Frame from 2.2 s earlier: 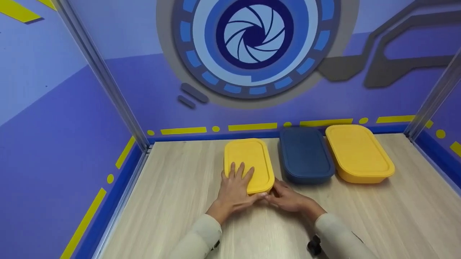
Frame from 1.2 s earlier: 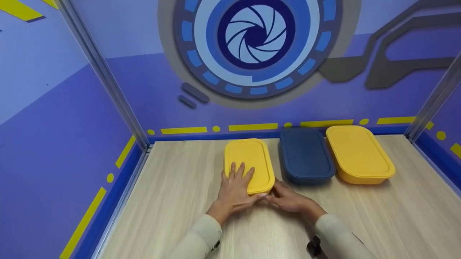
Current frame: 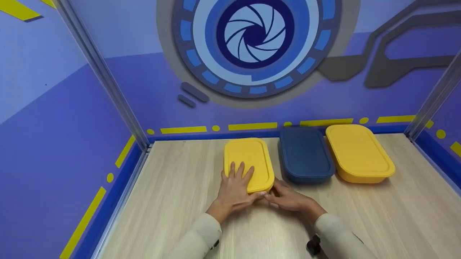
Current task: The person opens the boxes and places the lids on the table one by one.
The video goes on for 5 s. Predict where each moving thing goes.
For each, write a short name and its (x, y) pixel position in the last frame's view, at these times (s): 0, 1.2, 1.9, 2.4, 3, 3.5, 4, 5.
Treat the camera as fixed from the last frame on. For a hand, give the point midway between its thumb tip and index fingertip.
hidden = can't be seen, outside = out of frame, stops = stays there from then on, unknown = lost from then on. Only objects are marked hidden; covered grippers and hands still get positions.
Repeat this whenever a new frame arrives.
small yellow lid: (249, 164) (248, 164) (248, 163) (248, 163) (246, 159) (240, 152) (226, 143) (210, 155)
left hand: (261, 181) (261, 179) (260, 179) (260, 180) (258, 174) (246, 172) (229, 163) (204, 166)
right hand: (267, 186) (264, 179) (261, 180) (261, 180) (261, 177) (264, 176) stops

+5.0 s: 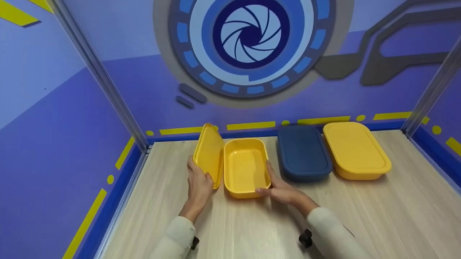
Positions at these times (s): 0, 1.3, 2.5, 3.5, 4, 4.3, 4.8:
small yellow lid: (209, 155) (189, 165) (172, 163) (164, 162) stops
left hand: (203, 166) (180, 179) (163, 182) (156, 181) (155, 179) (162, 175) (217, 179)

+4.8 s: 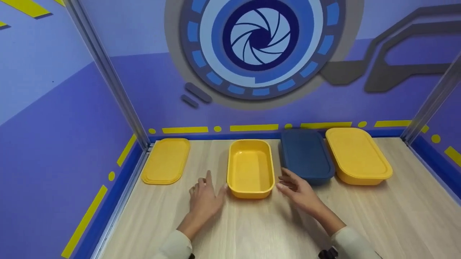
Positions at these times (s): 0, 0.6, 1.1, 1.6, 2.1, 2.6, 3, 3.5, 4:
small yellow box base: (251, 169) (251, 169) (251, 169) (250, 168) (250, 167) (246, 168) (228, 165) (208, 159) (203, 158)
left hand: (221, 179) (257, 192) (260, 194) (246, 186) (238, 190) (230, 188) (212, 186) (196, 181) (190, 179)
right hand: (283, 177) (306, 169) stops

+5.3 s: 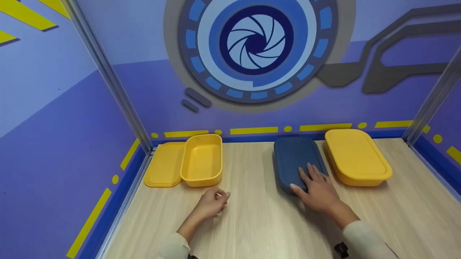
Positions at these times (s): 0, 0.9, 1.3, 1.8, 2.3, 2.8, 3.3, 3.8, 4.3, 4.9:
dark blue lidded box: (300, 165) (288, 186) stops
left hand: (231, 197) (249, 200) (261, 194) (288, 206) (299, 205) stops
right hand: (297, 179) (284, 205) (294, 200) (311, 200) (308, 201) stops

